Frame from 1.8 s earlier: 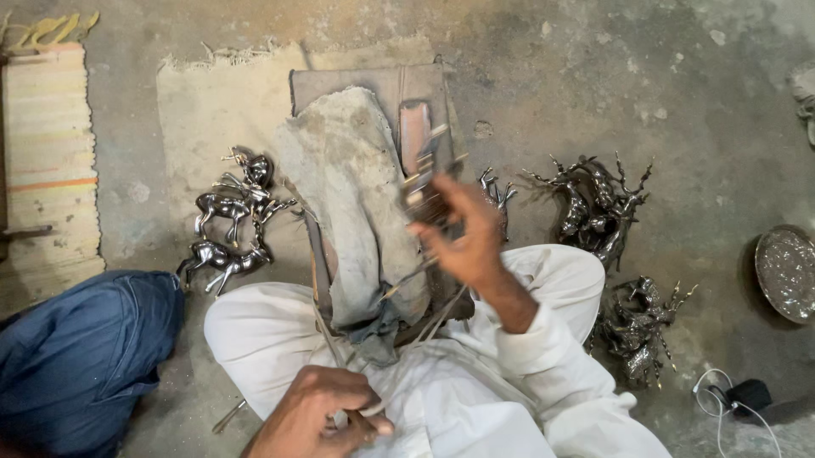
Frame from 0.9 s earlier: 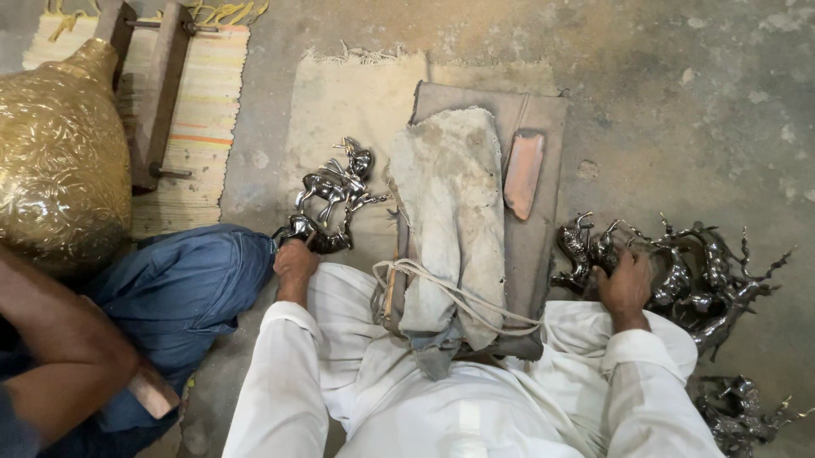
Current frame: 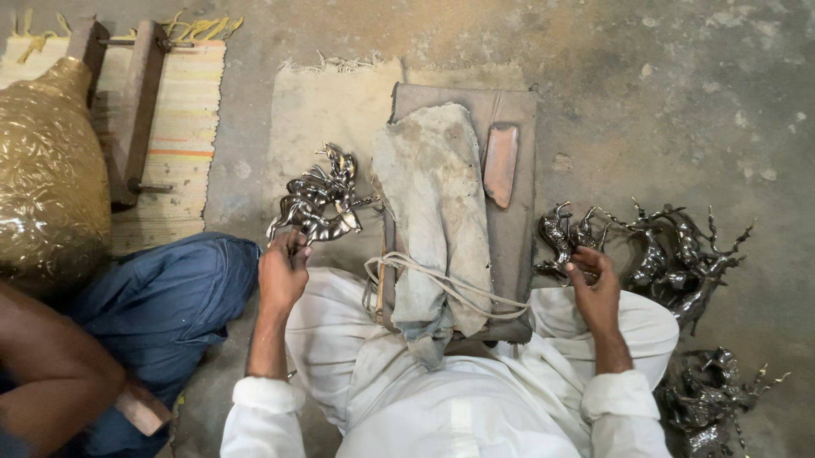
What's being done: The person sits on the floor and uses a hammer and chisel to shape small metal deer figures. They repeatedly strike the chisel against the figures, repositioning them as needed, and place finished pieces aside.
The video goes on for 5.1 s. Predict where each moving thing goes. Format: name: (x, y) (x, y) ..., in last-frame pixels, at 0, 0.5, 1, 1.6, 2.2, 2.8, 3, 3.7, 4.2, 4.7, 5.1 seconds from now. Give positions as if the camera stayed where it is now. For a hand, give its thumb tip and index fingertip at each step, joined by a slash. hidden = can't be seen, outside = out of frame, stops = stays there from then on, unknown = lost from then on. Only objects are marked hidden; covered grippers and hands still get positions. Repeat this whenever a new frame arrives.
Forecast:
shiny metal deer figure: (309, 221) (448, 241) (443, 249) (443, 249) (443, 253) (445, 254) (445, 253) (448, 265) stops
off-white rope: (439, 280) (456, 295) (443, 297) (456, 354) (483, 310) (434, 303) (409, 273) (396, 257) (370, 250) (388, 256) (390, 249)
small wooden-handled chisel: hidden (426, 261) (373, 279) (392, 371) (449, 374) (350, 294) (352, 288) (361, 264) (336, 237) hidden hidden
left hand: (309, 243)/(302, 234) (409, 270)/(424, 246) (394, 286)/(387, 272) (400, 375)/(397, 365) (448, 369)/(455, 361) (368, 302)/(360, 290) (359, 249)/(342, 258) (382, 266)/(379, 258) (342, 235)/(342, 230) (425, 212)/(434, 211) (424, 223)/(430, 217)
right hand: (565, 258)/(576, 240) (509, 272)/(526, 237) (471, 323)/(521, 267) (522, 334)/(517, 328) (532, 232)/(503, 245) (501, 261)/(492, 271) (500, 263)/(493, 273) (504, 274)/(494, 276) (505, 278)/(500, 258) stops

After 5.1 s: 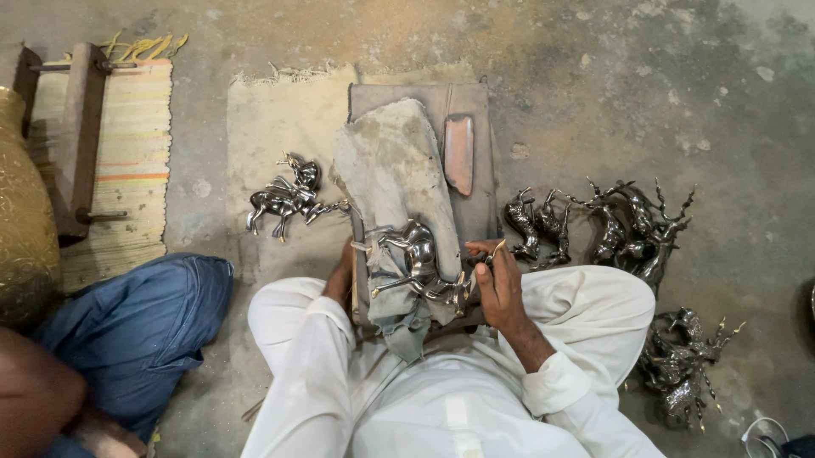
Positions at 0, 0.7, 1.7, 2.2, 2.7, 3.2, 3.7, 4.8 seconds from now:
small wooden-handled chisel: hidden (324, 244) (391, 187) (399, 190) (409, 192) (425, 201) (426, 200) (448, 229)
dark wooden mallet stick: hidden hidden hidden (510, 151) (480, 135) (521, 152) (546, 160) (543, 220)
left hand: (395, 223)/(400, 217) (346, 236)/(340, 226) (410, 214)/(395, 197) (417, 213)/(398, 197) (423, 217)/(406, 204) (432, 225)/(417, 208) (433, 229)/(420, 207) (441, 255)/(440, 230)
right hand: (479, 263)/(472, 245) (505, 265)/(513, 239) (479, 242)/(461, 249) (505, 191)/(503, 163) (497, 157)/(468, 122) (526, 172)/(500, 144) (554, 176)/(528, 144) (535, 246)/(545, 209)

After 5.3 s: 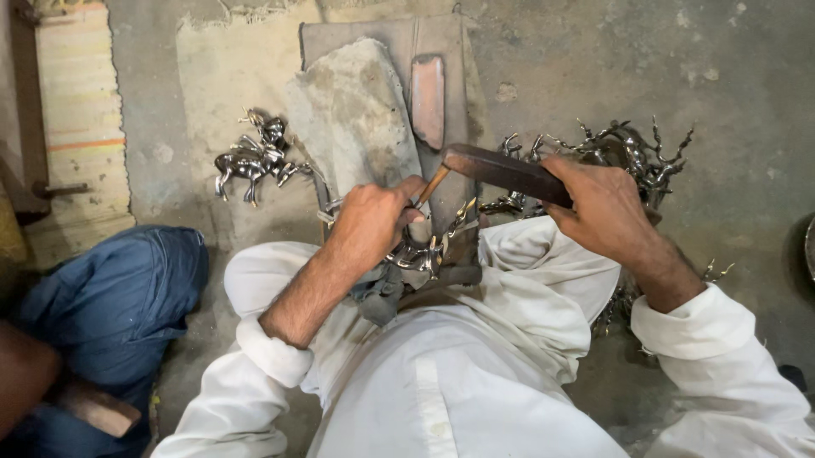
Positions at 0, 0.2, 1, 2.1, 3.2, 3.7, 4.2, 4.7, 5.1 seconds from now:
small wooden-handled chisel: (430, 188) (433, 193) (433, 205) (428, 218) (316, 211) (345, 171) (430, 205) (445, 218) (448, 229)
dark wooden mallet stick: (541, 183) (541, 186) (557, 189) (546, 211) (515, 260) (514, 265) (523, 252) (532, 249) (531, 253)
left hand: (421, 213)/(419, 189) (422, 216)/(421, 193) (419, 227)/(423, 204) (414, 233)/(420, 214) (323, 216)/(321, 191) (369, 204)/(362, 175) (421, 228)/(419, 204) (421, 235)/(429, 217) (419, 239)/(437, 222)
right hand: (549, 205)/(542, 165) (546, 206)/(544, 170) (544, 202)/(555, 179) (549, 226)/(550, 194) (488, 252)/(492, 253) (488, 257)/(491, 257) (504, 274)/(507, 248) (526, 260)/(537, 227) (528, 271)/(537, 240)

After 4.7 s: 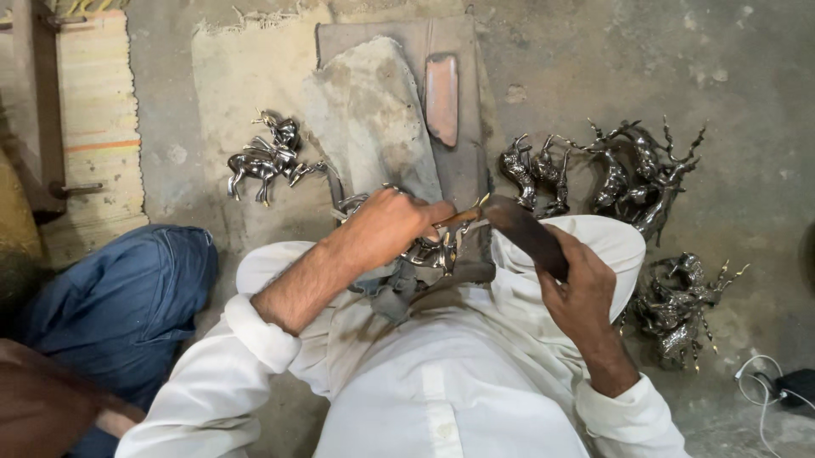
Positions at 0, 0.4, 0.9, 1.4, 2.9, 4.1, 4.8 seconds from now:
small wooden-handled chisel: (456, 218) (459, 229) (449, 203) (438, 198) (410, 204) (449, 204) (435, 203)
dark wooden mallet stick: (544, 248) (543, 252) (549, 220) (558, 186) (539, 202) (577, 230) (550, 205)
left hand: (432, 234)/(440, 216) (430, 239)/(448, 221) (433, 227)/(441, 199) (427, 223)/(424, 201) (416, 230)/(412, 206) (427, 228)/(438, 202) (425, 225)/(424, 206)
right hand: (538, 259)/(549, 226) (540, 271)/(548, 240) (551, 240)/(558, 204) (549, 209)/(561, 180) (531, 228)/(539, 192) (555, 235)/(577, 215) (556, 229)/(551, 187)

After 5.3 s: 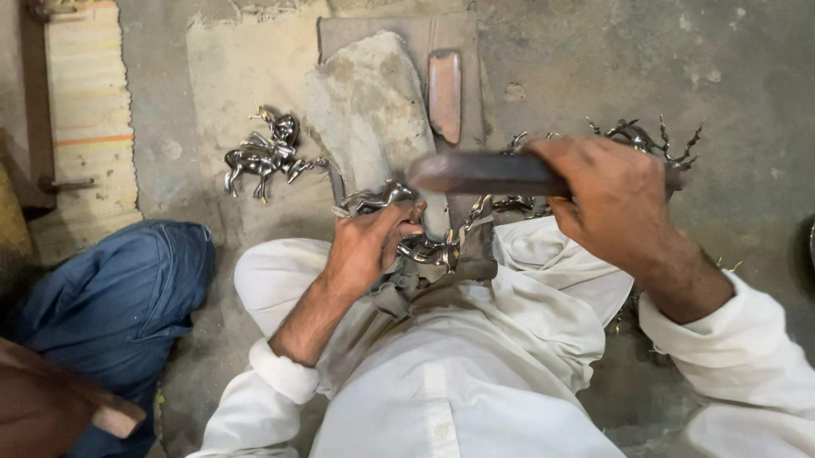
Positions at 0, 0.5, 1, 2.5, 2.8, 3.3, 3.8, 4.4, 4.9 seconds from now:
small wooden-handled chisel: (418, 211) (381, 228) (433, 205) (433, 202) (414, 197) (392, 188) (395, 194) (440, 229) (452, 226)
dark wooden mallet stick: (544, 174) (538, 180) (562, 207) (566, 197) (549, 166) (538, 133) (527, 155) (567, 222) (568, 227)
left hand: (398, 223)/(412, 206) (403, 228)/(396, 218) (422, 229)/(426, 205) (409, 222)/(428, 201) (414, 215)/(413, 191) (400, 212)/(392, 192) (411, 218)/(400, 204) (410, 234)/(438, 217) (408, 231)/(443, 217)
right hand: (551, 194)/(532, 147) (538, 191)/(501, 159) (541, 217)/(562, 184) (562, 213)/(569, 174) (547, 186)/(526, 142) (530, 144)/(497, 117) (522, 186)/(520, 147) (569, 235)/(562, 200) (567, 235)/(568, 210)

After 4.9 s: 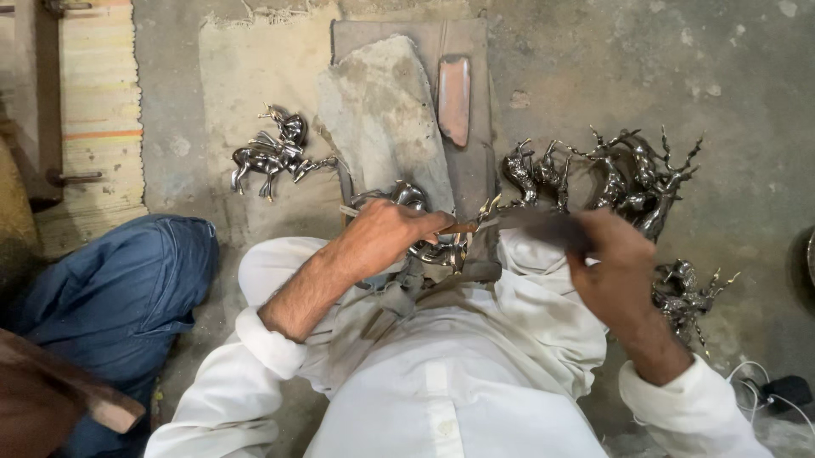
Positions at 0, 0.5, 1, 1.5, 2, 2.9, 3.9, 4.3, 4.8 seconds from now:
small wooden-handled chisel: (456, 229) (428, 217) (404, 216) (361, 227) (360, 193) (433, 186) (447, 181) stops
dark wooden mallet stick: (570, 233) (567, 207) (536, 155) (496, 146) (536, 173) (553, 151) (560, 153) (543, 177) (533, 181)
left hand: (413, 232)/(448, 219) (394, 232)/(425, 211) (403, 227)/(404, 214) (404, 230)/(386, 226) (392, 217)/(377, 210) (430, 208)/(419, 195) (435, 209)/(434, 179) (436, 211)/(433, 183) (438, 216)/(439, 180)
right hand: (570, 240)/(571, 215) (568, 218)/(559, 183) (537, 169)/(526, 126) (487, 163)/(449, 139) (528, 203)/(530, 165) (551, 172)/(538, 131) (552, 177)/(565, 156) (543, 196)/(550, 169) (529, 204)/(542, 179)

